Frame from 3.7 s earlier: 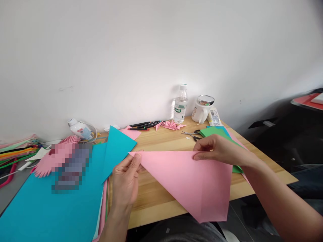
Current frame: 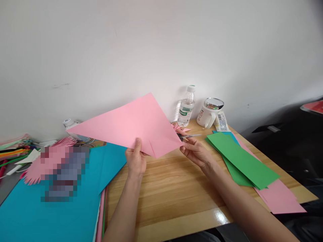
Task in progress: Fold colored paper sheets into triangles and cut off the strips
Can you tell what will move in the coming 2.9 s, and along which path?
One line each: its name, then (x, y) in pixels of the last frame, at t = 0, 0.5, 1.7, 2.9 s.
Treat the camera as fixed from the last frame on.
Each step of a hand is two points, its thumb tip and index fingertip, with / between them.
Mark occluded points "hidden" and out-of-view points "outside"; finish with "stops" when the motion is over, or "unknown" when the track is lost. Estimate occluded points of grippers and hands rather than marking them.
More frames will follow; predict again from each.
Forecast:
large folded pink paper sheet: (134, 126) (134, 125) (137, 120) (158, 114)
black-handled scissors: (184, 137) (180, 148) (170, 169) (179, 155)
left hand: (141, 138)/(141, 137) (145, 138)/(141, 134) (144, 130)/(134, 124) (164, 125)/(161, 123)
right hand: (182, 144)/(180, 132) (175, 152)/(179, 145) (162, 183)/(156, 166) (170, 162)/(166, 152)

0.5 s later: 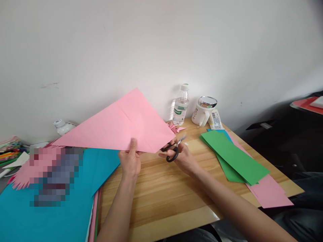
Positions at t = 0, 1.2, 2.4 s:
large folded pink paper sheet: (126, 126) (127, 121) (150, 114)
black-handled scissors: (173, 149) (163, 170) (171, 155)
left hand: (137, 139)/(134, 135) (135, 131)/(125, 125) (156, 126)/(153, 124)
right hand: (168, 153)/(173, 145) (155, 184)/(150, 166) (162, 162)/(159, 152)

